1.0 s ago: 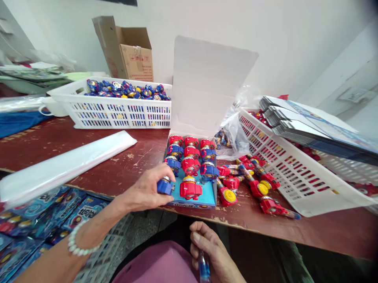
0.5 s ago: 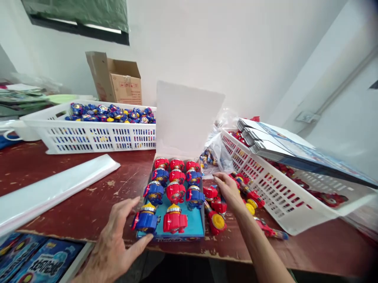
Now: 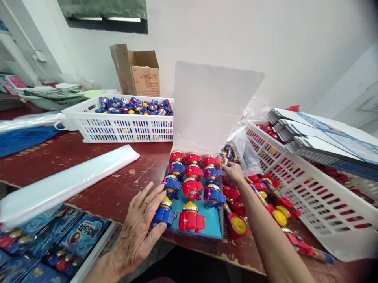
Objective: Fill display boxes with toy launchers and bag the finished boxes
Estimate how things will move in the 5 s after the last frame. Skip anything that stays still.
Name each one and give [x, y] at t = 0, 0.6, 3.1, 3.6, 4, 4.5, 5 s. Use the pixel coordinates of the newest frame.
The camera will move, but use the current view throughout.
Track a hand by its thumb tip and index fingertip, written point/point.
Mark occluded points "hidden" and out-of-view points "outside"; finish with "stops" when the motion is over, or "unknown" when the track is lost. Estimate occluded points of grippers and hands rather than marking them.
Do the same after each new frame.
blue toy launcher: [164, 214] [167, 197] [167, 197] [167, 197] [167, 197] hidden hidden
blue launcher head: hidden hidden hidden hidden [138, 142] [169, 222] [175, 239]
candy tube handle with blue cap: hidden [213, 250] hidden hidden hidden [207, 254] [214, 269]
left hand: [161, 218]/[166, 193] [217, 278]/[217, 227] unknown
right hand: [220, 161]/[221, 164] [215, 278]/[207, 247] unknown

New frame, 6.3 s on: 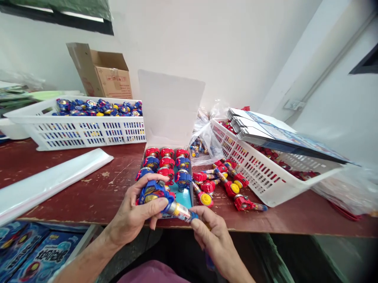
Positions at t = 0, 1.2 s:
blue launcher head: [155, 197] [216, 193]
candy tube handle with blue cap: [183, 213] [216, 223]
left hand: [170, 198]/[167, 181] [168, 203]/[174, 188]
right hand: [192, 220]/[186, 217] [213, 194]/[218, 177]

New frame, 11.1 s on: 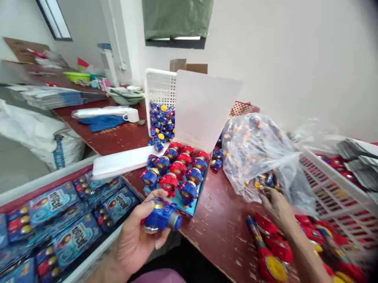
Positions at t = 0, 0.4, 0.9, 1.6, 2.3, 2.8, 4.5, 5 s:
blue launcher head: [160, 218] [187, 226] [194, 226] [223, 191] [217, 195] stops
candy tube handle with blue cap: hidden [224, 243] [224, 245] [235, 204] [234, 209] stops
blue launcher head: hidden hidden hidden hidden hidden [160, 212] [235, 194] [230, 192]
candy tube handle with blue cap: hidden hidden hidden hidden [252, 184] [268, 182] [254, 203] [247, 208]
left hand: [157, 200]/[162, 194] [186, 207]/[184, 212] [198, 221]/[191, 218] [142, 159]/[139, 153] unknown

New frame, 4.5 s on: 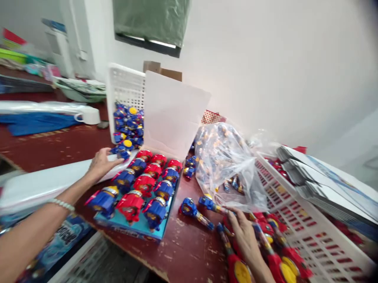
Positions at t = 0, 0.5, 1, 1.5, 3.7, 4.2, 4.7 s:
blue launcher head: [120, 153] [119, 149] [98, 227] [144, 267] [202, 214] stops
candy tube handle with blue cap: hidden [223, 190] [226, 196] [186, 277] [219, 224] stops
blue launcher head: [189, 171] [189, 171] [189, 171] [189, 171] [189, 171] [191, 169] [200, 209]
candy tube handle with blue cap: hidden hidden hidden hidden [234, 188] [228, 201] [214, 232]
left hand: [128, 155]/[116, 151] [124, 148]/[115, 148] [96, 232]/[117, 219] outside/[152, 264] [118, 204]/[123, 185] unknown
right hand: [231, 213]/[227, 211] [226, 183]/[229, 183] [223, 200]/[219, 194] outside [235, 191]/[231, 189] [189, 173]/[189, 166] [210, 222]/[199, 193]

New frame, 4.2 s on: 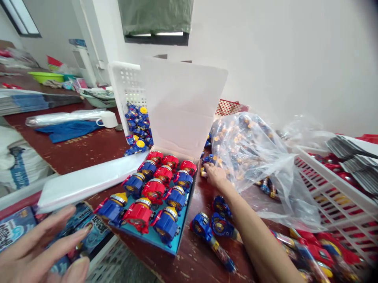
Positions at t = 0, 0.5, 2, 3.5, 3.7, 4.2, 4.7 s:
blue launcher head: [207, 169] [218, 230] outside outside [199, 278] outside outside
candy tube handle with blue cap: [256, 215] [239, 270] outside outside outside outside outside
right hand: [204, 174]/[203, 166] [233, 249]/[216, 210] outside outside outside outside outside

